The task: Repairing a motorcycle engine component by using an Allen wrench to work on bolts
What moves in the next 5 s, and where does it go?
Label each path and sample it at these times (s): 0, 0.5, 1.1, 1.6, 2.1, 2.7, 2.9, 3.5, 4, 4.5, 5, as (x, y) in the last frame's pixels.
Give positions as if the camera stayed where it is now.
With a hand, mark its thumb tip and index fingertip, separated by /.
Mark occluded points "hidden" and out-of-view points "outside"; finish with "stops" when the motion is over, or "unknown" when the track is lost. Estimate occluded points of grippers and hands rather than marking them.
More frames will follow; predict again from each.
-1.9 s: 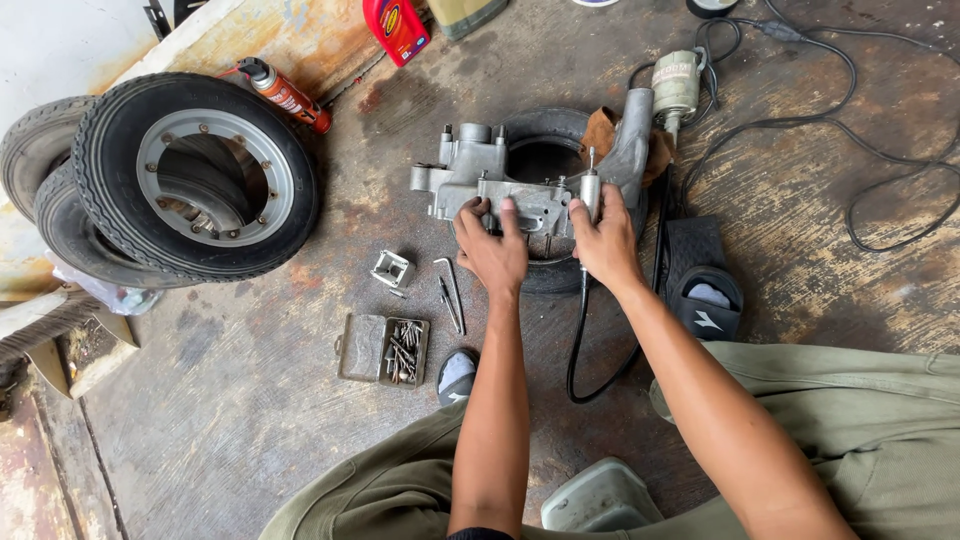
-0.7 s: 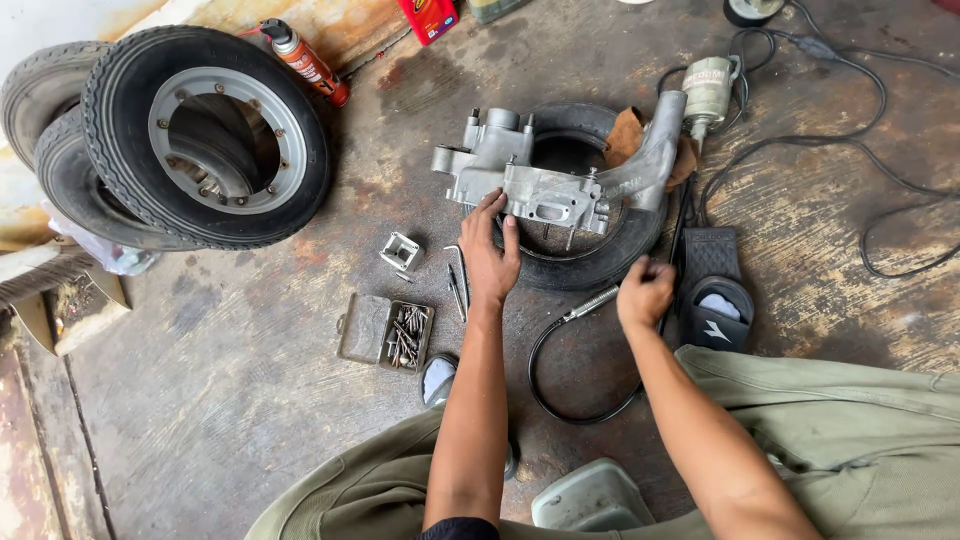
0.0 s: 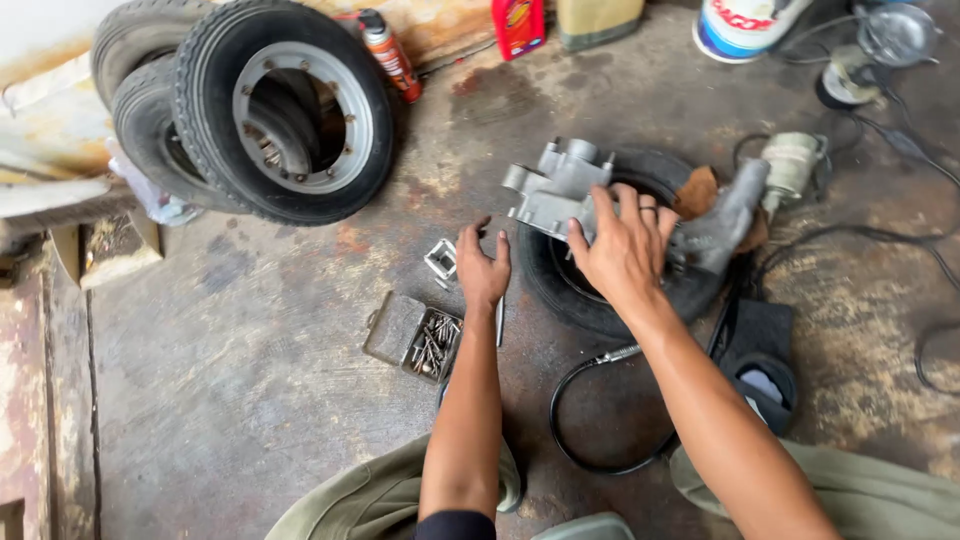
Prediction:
square aluminium intake housing: (442, 260) (458, 240) (512, 237) (617, 238) (640, 251) (649, 277) (649, 273) stops
left hand: (504, 236)/(491, 219) (447, 250)/(444, 228) (523, 263)/(494, 204) (629, 270)/(600, 198) (575, 223)/(619, 210) (606, 241)/(636, 202) (597, 298)/(640, 218) (618, 297)/(644, 226) (613, 298)/(640, 231) stops
right hand: (576, 224)/(595, 189) (584, 227)/(604, 182) (621, 228)/(609, 208) (612, 283)/(637, 204) (624, 290)/(655, 216) (639, 309)/(667, 250) (633, 308)/(664, 245) (633, 297)/(662, 240) stops

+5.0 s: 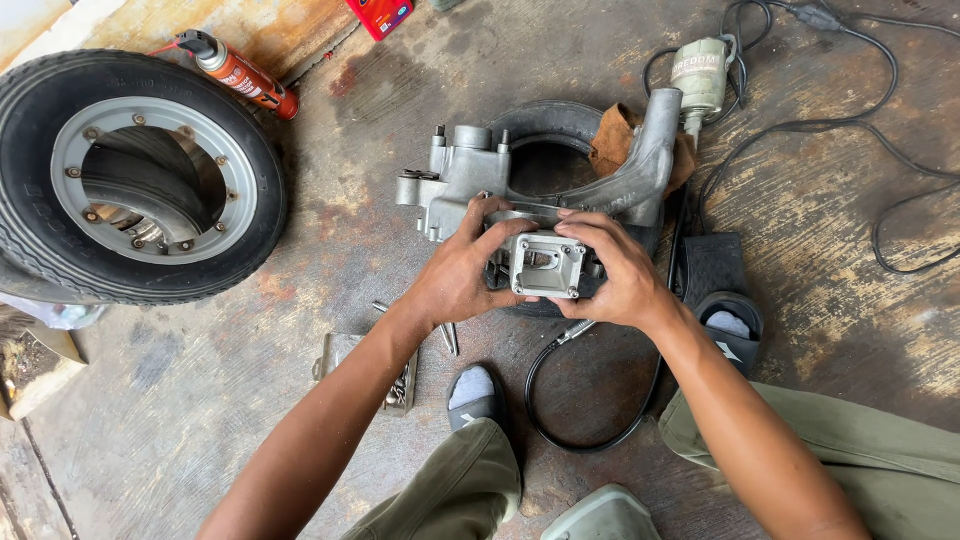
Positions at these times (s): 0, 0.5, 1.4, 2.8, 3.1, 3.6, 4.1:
right hand: (550, 291)/(557, 228) (548, 291)/(558, 227) (549, 291)/(561, 228) (549, 292)/(563, 232) (548, 291)/(564, 233) (546, 291)/(563, 232) (549, 307)/(580, 243)

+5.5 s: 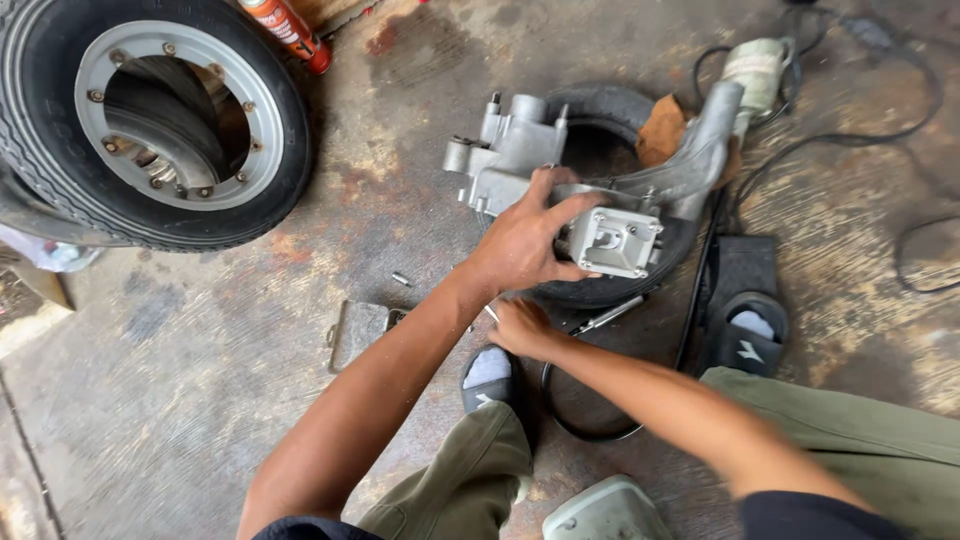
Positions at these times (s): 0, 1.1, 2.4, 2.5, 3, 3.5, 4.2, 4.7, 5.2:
L-shaped Allen wrench: hidden (689, 261) (665, 255) (659, 256) (633, 254) (644, 242) (674, 249) (676, 253) (690, 277)
right hand: (492, 332)/(506, 319) (651, 255)/(639, 242) (687, 259)/(650, 235) (670, 268)/(639, 242) (693, 231)/(680, 196) (727, 209)/(727, 194) (697, 310)/(696, 254) (677, 261)/(696, 218) (666, 266)/(666, 259)

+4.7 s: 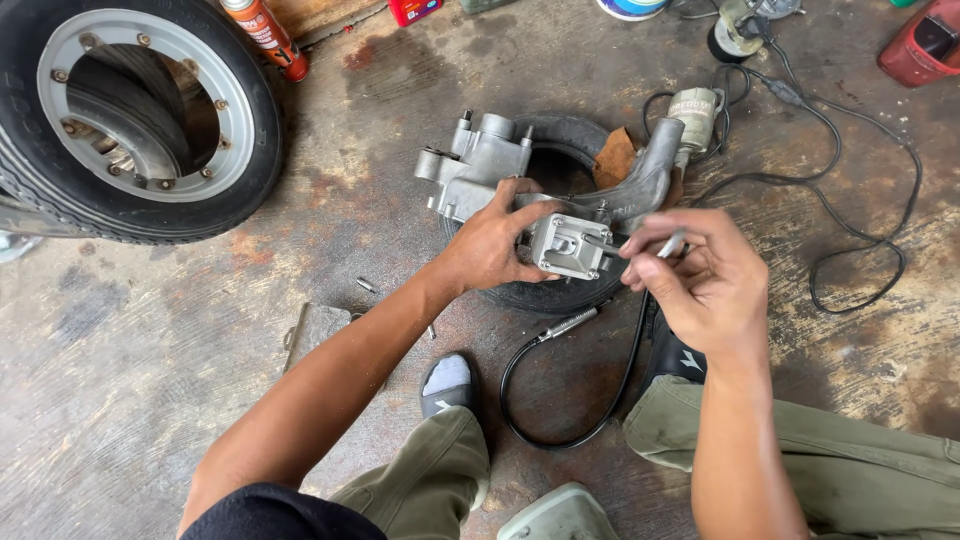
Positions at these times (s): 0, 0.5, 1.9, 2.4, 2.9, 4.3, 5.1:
L-shaped Allen wrench: (638, 252) (653, 274) (651, 274) (646, 272) (647, 274) (666, 193) (541, 275)
left hand: (549, 280)/(558, 208) (546, 288)/(560, 217) (544, 287)/(557, 218) (542, 284)/(556, 218) (546, 284)/(560, 217) (541, 282)/(555, 195) (399, 304)/(394, 294)
right hand: (639, 259)/(654, 221) (629, 266)/(629, 258) (624, 265)/(635, 262) (625, 266)/(635, 263) (623, 266)/(633, 263) (651, 218)/(649, 211) (534, 303)/(516, 301)

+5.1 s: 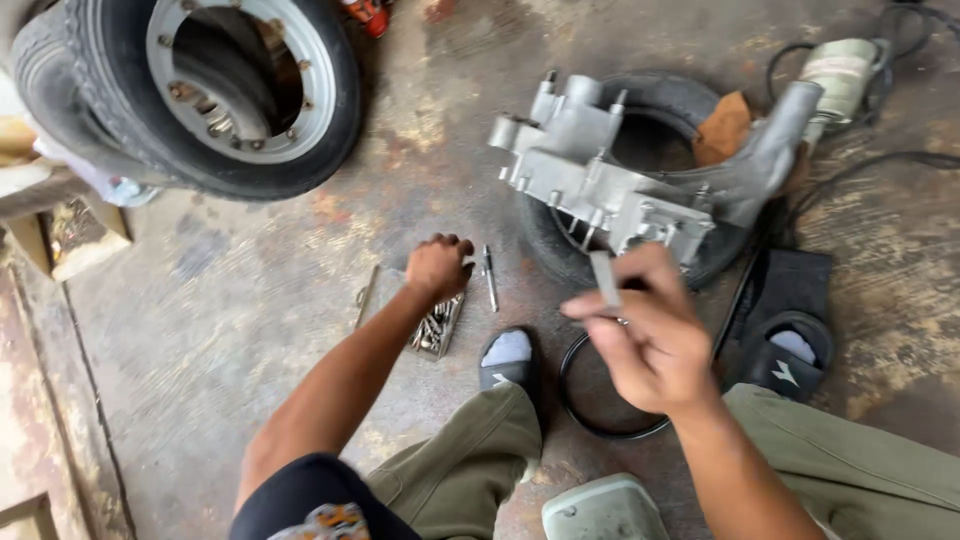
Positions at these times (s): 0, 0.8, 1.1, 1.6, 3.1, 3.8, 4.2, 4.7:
L-shaped Allen wrench: (606, 285) (583, 265) (696, 275) (800, 332) (757, 293) (876, 262) (844, 204) (790, 183)
small bolt: hidden hidden (519, 244) (576, 263) (650, 278) hidden hidden hidden
left hand: (471, 269)/(467, 257) (489, 278)/(491, 262) (525, 264)/(528, 241) (576, 278)/(579, 249) (582, 278)/(622, 248) (598, 289)/(631, 240) (541, 280)/(536, 261) (613, 237)/(598, 213)
right hand: (592, 317)/(572, 312) (570, 270)/(549, 260) (697, 273)/(664, 258) (856, 349)/(781, 313) (705, 289)/(685, 279) (844, 259)/(817, 247) (813, 238)/(785, 230) (760, 220)/(747, 221)

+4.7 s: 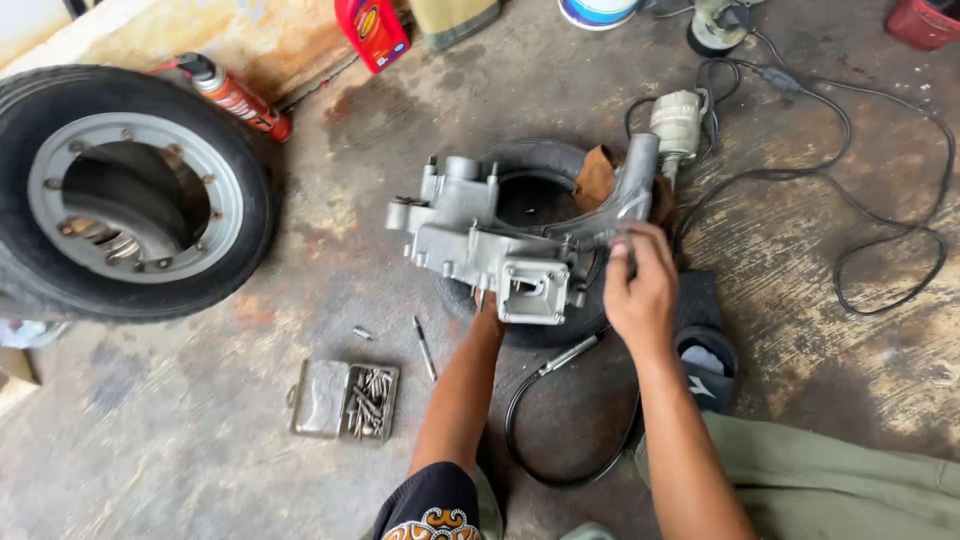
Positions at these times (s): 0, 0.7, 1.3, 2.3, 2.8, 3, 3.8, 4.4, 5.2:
L-shaped Allen wrench: (631, 213) (608, 220) (617, 229) (664, 306) (641, 334) (636, 333) (637, 306) (594, 323) (565, 360)
left hand: (533, 280)/(517, 262) (528, 250)/(519, 235) (534, 274)/(528, 266) (503, 332)/(511, 321) (497, 323)/(509, 304) (504, 320)/(512, 300) (495, 331)/(491, 260) (505, 342)/(519, 273) (510, 334)/(516, 269)
right hand: (619, 246)/(610, 248) (602, 240)/(589, 234) (607, 242)/(593, 239) (679, 307)/(619, 293) (644, 336)/(605, 328) (623, 338)/(604, 329) (568, 321)/(564, 311) (530, 327)/(534, 316) (516, 338)/(513, 329)

